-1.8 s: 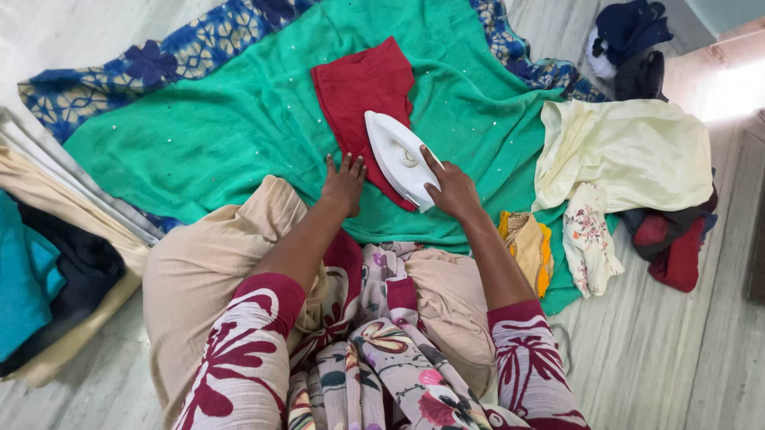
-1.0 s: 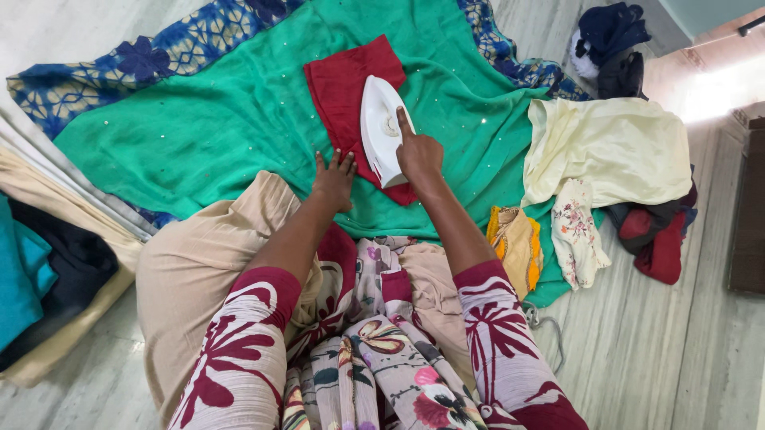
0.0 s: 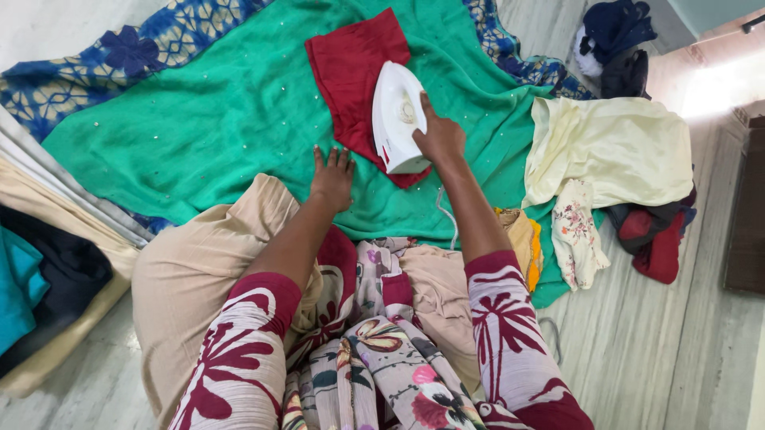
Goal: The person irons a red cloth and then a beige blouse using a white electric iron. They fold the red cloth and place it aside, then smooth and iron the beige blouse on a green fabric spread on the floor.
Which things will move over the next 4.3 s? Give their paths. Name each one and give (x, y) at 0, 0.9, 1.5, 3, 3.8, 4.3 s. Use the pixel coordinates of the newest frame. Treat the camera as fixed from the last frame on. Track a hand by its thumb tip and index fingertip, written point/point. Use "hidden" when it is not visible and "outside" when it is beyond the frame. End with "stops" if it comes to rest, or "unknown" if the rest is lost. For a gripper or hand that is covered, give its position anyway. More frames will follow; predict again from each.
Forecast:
white electric iron: (400, 117) (446, 179) (436, 193) (378, 182) (361, 140) (354, 102)
red cloth: (355, 86) (356, 98) (360, 93) (354, 106) (348, 114) (348, 114)
left hand: (350, 201)/(351, 159) (350, 145)/(340, 128) (398, 201)/(401, 167) (319, 148)/(323, 134) (336, 161)/(319, 113) (340, 162)/(318, 112)
right hand: (417, 133)/(424, 90) (457, 209)/(478, 174) (455, 215)/(458, 175) (407, 197)/(405, 165) (384, 159)/(388, 119) (380, 119)/(382, 75)

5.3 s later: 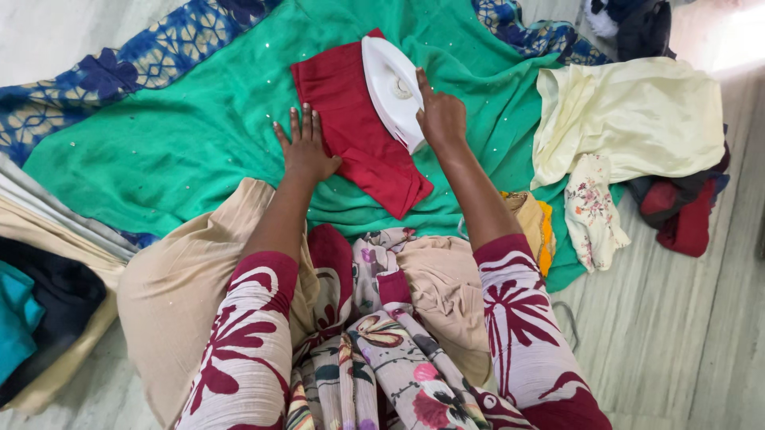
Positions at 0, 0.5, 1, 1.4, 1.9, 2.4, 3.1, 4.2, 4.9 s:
white electric iron: (397, 91) (415, 160) (392, 160) (419, 156) (465, 172) (703, 364) (597, 320) (545, 329) (545, 329)
red cloth: (353, 119) (353, 119) (353, 119) (353, 119) (353, 119) (353, 119) (353, 119) (353, 119) (357, 76)
left hand: (342, 160)/(312, 110) (340, 159)/(310, 111) (337, 163)/(308, 113) (336, 165)/(307, 116) (336, 168)/(311, 118) (337, 167)/(325, 129) (331, 183)/(327, 148) (334, 194)/(337, 169) (332, 170)/(338, 154)
right hand: (422, 114)/(421, 68) (434, 182)/(439, 148) (412, 178)/(409, 142) (429, 174)/(436, 137) (435, 182)/(447, 161) (655, 404)/(689, 400) (538, 343)/(560, 342) (497, 281)/(511, 276) (372, 196)/(368, 174)

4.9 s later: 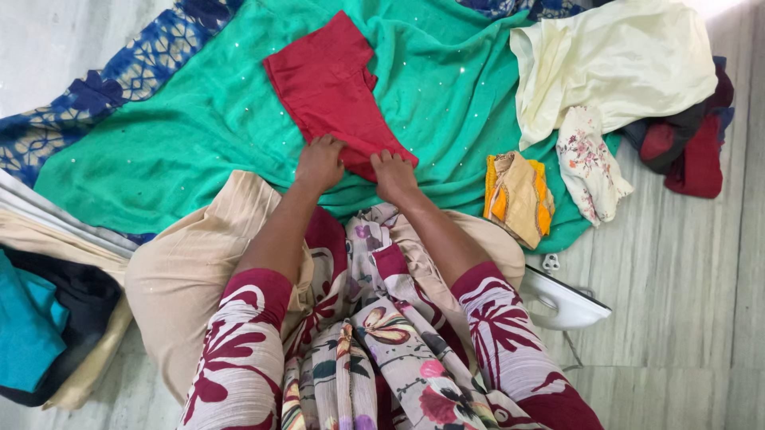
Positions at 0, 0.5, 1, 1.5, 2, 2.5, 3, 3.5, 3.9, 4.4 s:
red cloth: (336, 98) (334, 86) (331, 82) (337, 79) (343, 70) (344, 67) (356, 155) (376, 71) (366, 117) (369, 121)
left hand: (339, 162)/(343, 144) (338, 160)/(345, 129) (339, 151)/(343, 131) (352, 138)/(350, 132) (343, 116)/(304, 89) (331, 106)/(276, 77) (352, 140)/(307, 100) (346, 80)/(298, 10) (332, 135)/(297, 96) (341, 135)/(330, 105)
right hand: (383, 182)/(377, 160) (387, 168)/(381, 158) (400, 164)/(394, 159) (422, 132)/(416, 126) (361, 51)/(351, 19) (377, 79)/(379, 86) (400, 135)/(397, 132) (417, 98)/(440, 69) (397, 145)/(415, 126) (383, 129)/(393, 113)

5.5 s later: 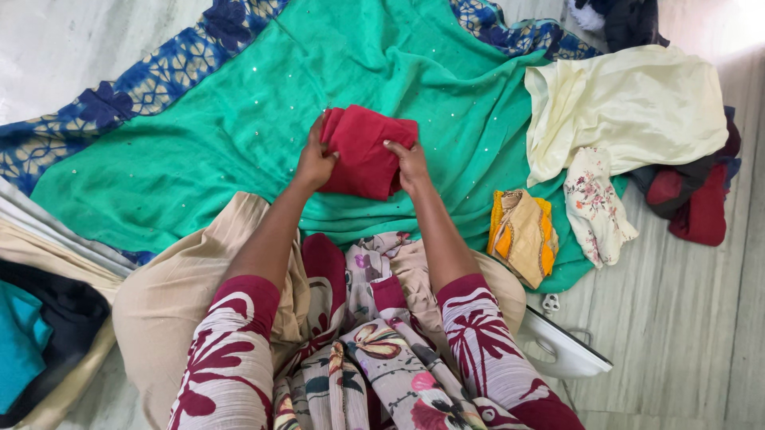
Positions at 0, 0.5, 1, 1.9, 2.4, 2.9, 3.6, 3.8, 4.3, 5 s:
white electric iron: (562, 348) (562, 348) (562, 348) (562, 348) (589, 324) (543, 183) (359, 147) (361, 140) (390, 153) (408, 167)
left hand: (339, 154)/(323, 112) (325, 155)/(322, 119) (358, 188)/(347, 148) (336, 177)/(330, 150) (328, 203)/(319, 182) (332, 204)/(329, 180) (339, 226)/(340, 180) stops
right hand: (385, 142)/(389, 132) (393, 153)/(420, 130) (363, 166)/(384, 138) (593, 367)/(642, 387) (530, 335)/(537, 331) (531, 216)/(553, 200) (364, 146)/(364, 118) (366, 135)/(368, 107) (395, 150)/(401, 124) (412, 169)/(419, 142)

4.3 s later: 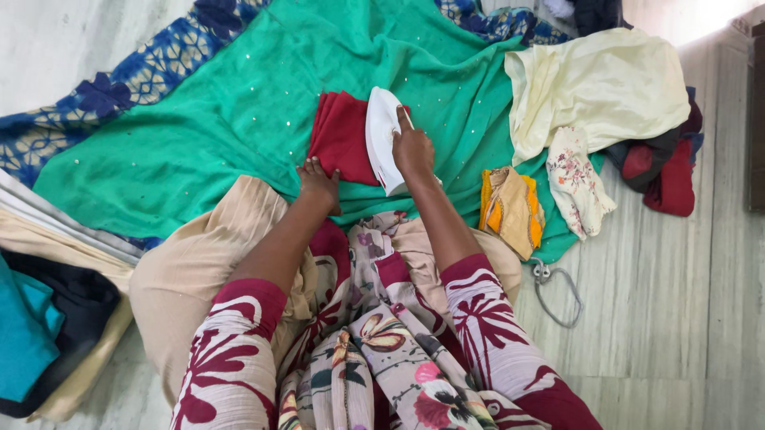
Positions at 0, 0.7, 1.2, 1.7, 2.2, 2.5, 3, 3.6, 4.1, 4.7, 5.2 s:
white electric iron: (391, 140) (408, 155) (430, 160) (362, 157) (371, 163) (366, 145) (382, 150) (417, 135) (496, 154) (484, 144) (479, 159)
red cloth: (351, 139) (351, 139) (351, 139) (351, 139) (351, 139) (351, 139) (351, 139) (351, 139) (358, 139) (358, 123) (222, 124)
left hand: (339, 215)/(336, 167) (340, 215)/(337, 170) (340, 215)/(337, 171) (335, 199)/(323, 172) (338, 204)/(323, 174) (337, 204)/(322, 174) (339, 207)/(322, 174) (337, 206)/(322, 177) (344, 177)/(348, 150) (345, 127)/(342, 123) (171, 104)/(194, 112)
right hand: (395, 135)/(401, 107) (413, 155)/(421, 126) (435, 154)/(445, 127) (370, 162)/(364, 129) (371, 167)/(366, 134) (368, 148)/(369, 115) (385, 151)/(386, 120) (420, 136)/(429, 107) (491, 166)/(497, 163) (477, 160)/(486, 154) (476, 162)/(487, 152)

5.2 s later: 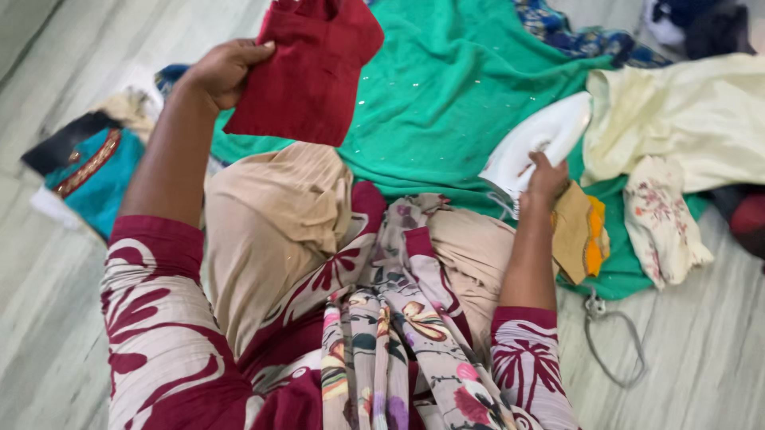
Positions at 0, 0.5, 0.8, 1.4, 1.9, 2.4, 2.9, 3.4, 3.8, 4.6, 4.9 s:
white electric iron: (535, 150) (533, 169) (536, 172) (529, 170) (525, 176) (526, 178) (529, 175) (524, 177) (520, 173) stops
red cloth: (306, 69) outside (100, 166) (40, 185) (58, 168) (95, 175) (91, 167) (87, 166) (97, 167) (117, 166) (106, 162)
left hand: (271, 45)/(287, 57) outside/(1, 121) (188, 158)/(154, 150) (49, 179)/(53, 172) (57, 143)/(76, 126) (64, 196)/(91, 183) (118, 191)/(116, 192) (147, 189)/(144, 192) (157, 201)/(156, 201) (112, 189)/(91, 198) (108, 189)/(81, 182)
right hand: (533, 154)/(546, 146) (535, 163)/(547, 152) (537, 167)/(551, 155) (530, 162)/(542, 154) (527, 165)/(535, 159) (528, 166)/(536, 160) (533, 164)/(542, 157) (526, 165)/(535, 161) (523, 163)/(530, 157) stops

